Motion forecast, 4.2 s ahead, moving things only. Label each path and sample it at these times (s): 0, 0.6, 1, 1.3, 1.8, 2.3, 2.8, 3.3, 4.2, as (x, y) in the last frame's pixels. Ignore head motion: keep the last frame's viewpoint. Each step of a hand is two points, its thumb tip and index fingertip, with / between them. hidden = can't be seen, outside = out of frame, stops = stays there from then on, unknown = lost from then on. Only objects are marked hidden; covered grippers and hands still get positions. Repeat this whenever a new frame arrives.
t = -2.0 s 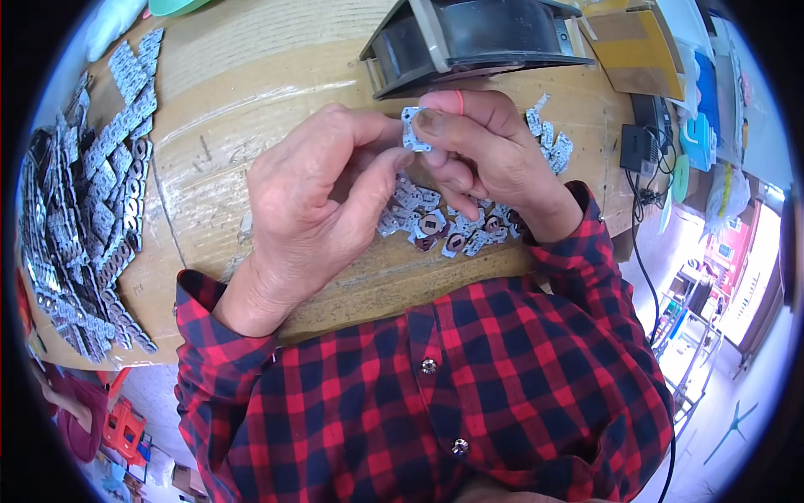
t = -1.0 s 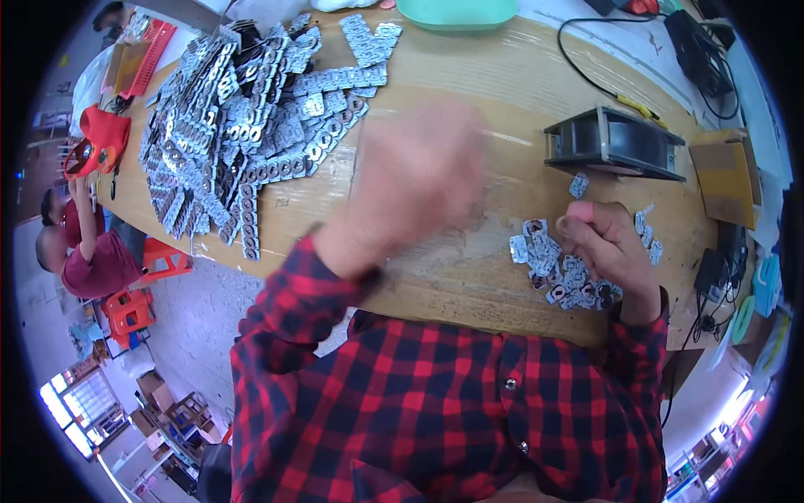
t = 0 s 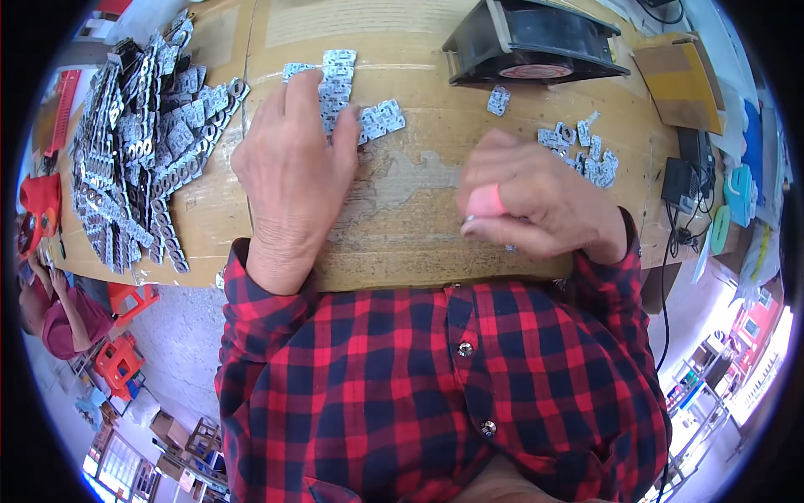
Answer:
long strip of white circuit boards: (335, 91) (406, 183) (421, 196) (436, 149) (430, 127) (448, 117) (449, 116) (428, 115) (416, 90)
small white circuit board: hidden hidden hidden hidden (480, 122) (480, 119) (481, 117) (484, 108) (622, 64)
left hand: (348, 114)/(317, 86) (387, 176)/(409, 140) (407, 183)/(437, 167) (448, 161)/(462, 147) (438, 138)/(448, 118) (440, 126)/(458, 110) (440, 124)/(454, 109) (436, 120)/(442, 104) (436, 90)/(429, 6)
right hand: (477, 230)/(491, 219) (494, 128)/(486, 159) (477, 172)/(480, 194) (483, 150)/(484, 171) (486, 111)/(483, 143) (483, 113)/(480, 142) (486, 110)/(485, 141) (490, 101)/(491, 139) (636, 68)/(618, 90)

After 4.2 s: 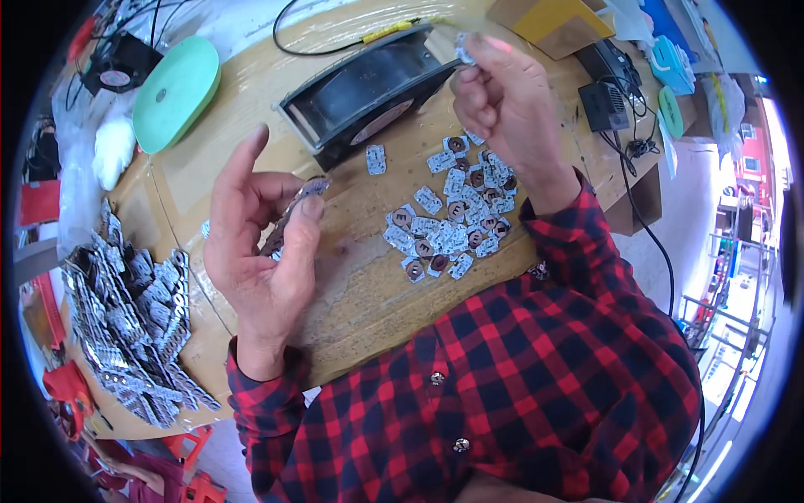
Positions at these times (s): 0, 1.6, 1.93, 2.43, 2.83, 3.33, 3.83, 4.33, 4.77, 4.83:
black metal cooling fan: (367, 96) (356, 85) (349, 89) (367, 90) (336, 98) (304, 108) (307, 125) stops
long strip of white circuit boards: (291, 214) (351, 209) (349, 212) (300, 193) (248, 203) (231, 223) (259, 246) (319, 239) (330, 222) (332, 221)
small white circuit board: (465, 49) (446, 44) (471, 34) (455, 47) (428, 52) (401, 90) (381, 131) (371, 151) (378, 177) (378, 178)
left hand: (308, 202)/(261, 134) (385, 193)/(350, 147) (383, 197)/(348, 154) (335, 167)/(268, 94) (294, 164)/(246, 105) (270, 188)/(212, 138) (286, 219)/(239, 198) (329, 230)/(318, 223) (339, 218)/(332, 205) (341, 218)/(334, 203)
right hand: (481, 43)/(476, 77) (456, 41)/(448, 77) (486, 30)/(483, 61) (468, 39)/(469, 77) (448, 43)/(443, 87) (415, 77)/(421, 116) (387, 122)/(390, 144) (370, 147)/(379, 163) (381, 175)/(382, 188) (380, 176)/(388, 192)

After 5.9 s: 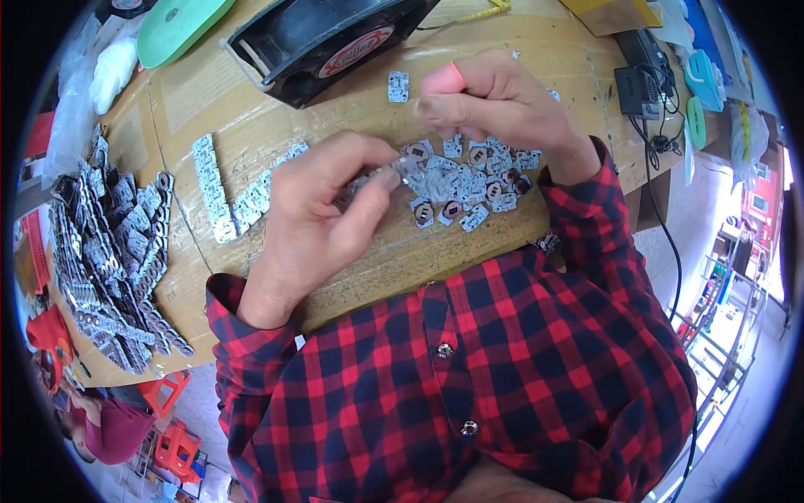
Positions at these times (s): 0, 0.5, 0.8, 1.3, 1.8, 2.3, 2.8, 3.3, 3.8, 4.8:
long strip of white circuit boards: (374, 179) (383, 164) (351, 141) (369, 123) (360, 125) (370, 114) (359, 124) (356, 121) (365, 124) (387, 140)
small white circuit board: hidden hidden (398, 116) (404, 106) (404, 99) (413, 88) (416, 66) (410, 90) (413, 127) hidden
left hand: (386, 177)/(390, 164) (378, 161)/(377, 148) (353, 147)/(357, 122) (374, 129)/(373, 104) (374, 127)/(363, 111) (383, 112)/(376, 95) (377, 117)/(368, 105) (378, 111)/(369, 99) (387, 127)/(384, 116) (383, 123)/(390, 119)
right hand: (421, 120)/(437, 140) (406, 157)/(426, 164) (402, 96)/(410, 135) (408, 88)/(416, 129) (410, 83)/(421, 125) (426, 67)/(424, 111) (429, 51)/(428, 93) (419, 75)/(421, 105) (427, 120)/(438, 131) (414, 93)/(424, 132)

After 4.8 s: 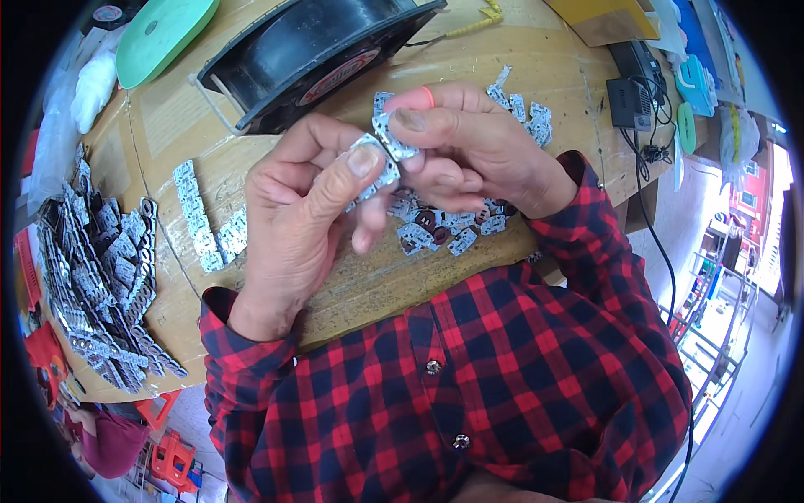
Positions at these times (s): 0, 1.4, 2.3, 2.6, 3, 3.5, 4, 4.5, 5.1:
long strip of white circuit boards: (372, 174) (354, 133) (350, 133) (349, 129) (352, 132) (359, 125) (352, 128) (346, 135) (347, 143)
small white circuit board: (394, 136) (410, 82) (395, 93) (395, 101) (397, 103) (393, 106) (389, 108) stops
left hand: (367, 157)/(374, 149) (370, 131)/(362, 112) (366, 131)/(358, 113) (366, 126)/(361, 109) (366, 129)/(362, 111) (362, 136)/(359, 117) (357, 141)/(350, 122) (358, 136)/(351, 117) (367, 138)/(364, 122)
right hand: (401, 119)/(411, 162) (421, 67)/(423, 109) (401, 86)/(404, 114) (396, 97)/(410, 124) (402, 98)/(412, 123) (400, 98)/(412, 129) stops

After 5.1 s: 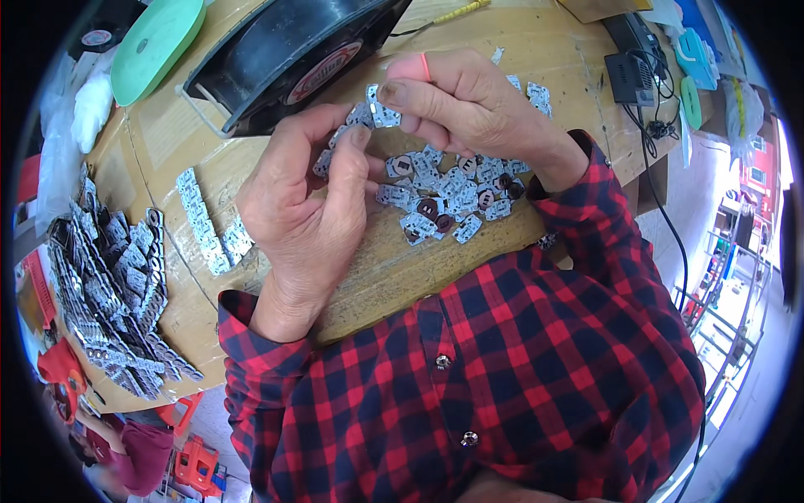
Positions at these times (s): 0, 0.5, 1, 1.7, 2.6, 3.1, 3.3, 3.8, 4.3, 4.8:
long strip of white circuit boards: (340, 138) (337, 136) (345, 143) (368, 163) (343, 165) (342, 163) (342, 162) (343, 150) (335, 140) (334, 143)
small white circuit board: (383, 106) (381, 103) (383, 101) (370, 116) (392, 108) (394, 79) (393, 78) (395, 80) (386, 108) (394, 147)
left hand: (360, 132)/(355, 117) (354, 130)/(347, 116) (359, 132)/(359, 115) (362, 132)/(370, 138) (372, 156)/(369, 163) (367, 154)/(366, 154) (368, 156)/(368, 153) (354, 152)/(358, 130) (351, 142)/(349, 117) (344, 152)/(351, 127)
right hand: (388, 91)/(408, 124) (384, 82)/(409, 125) (389, 78)/(411, 124) (385, 98)/(400, 139) (391, 104)/(398, 123) (394, 72)/(398, 91) (394, 73)/(399, 92) (396, 75)/(400, 94) (390, 103)/(399, 125) (398, 141)/(407, 157)

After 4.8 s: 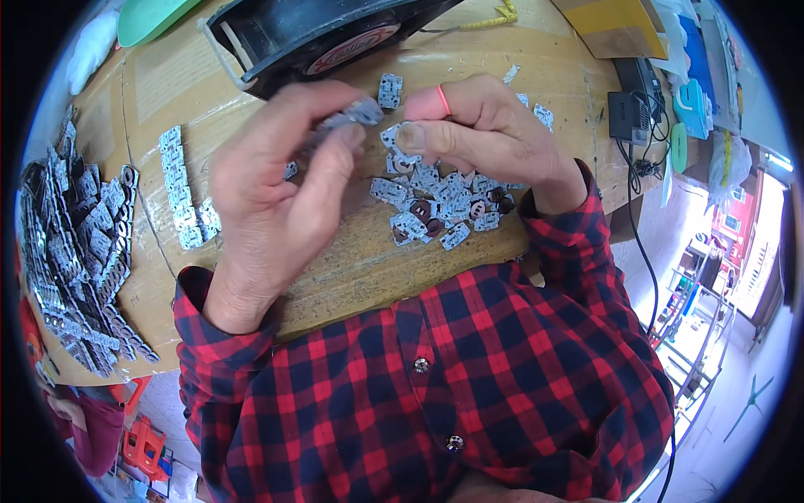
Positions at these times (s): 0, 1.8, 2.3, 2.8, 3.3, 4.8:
long strip of white circuit boards: (339, 126) (357, 113) (360, 117) (360, 115) (350, 121) (363, 110)
small white circuit board: hidden (400, 99) (411, 89) (413, 84) (402, 108) hidden
left hand: (348, 138)/(361, 113) (365, 125)/(360, 104) (366, 132)/(355, 117) (368, 131)/(356, 117) (359, 144)/(360, 123) (358, 121)/(362, 98)
right hand: (405, 137)/(408, 154) (411, 81)/(416, 121) (415, 77)/(421, 108) (416, 73)/(419, 99) (402, 108)/(410, 126) (414, 71)/(420, 118)

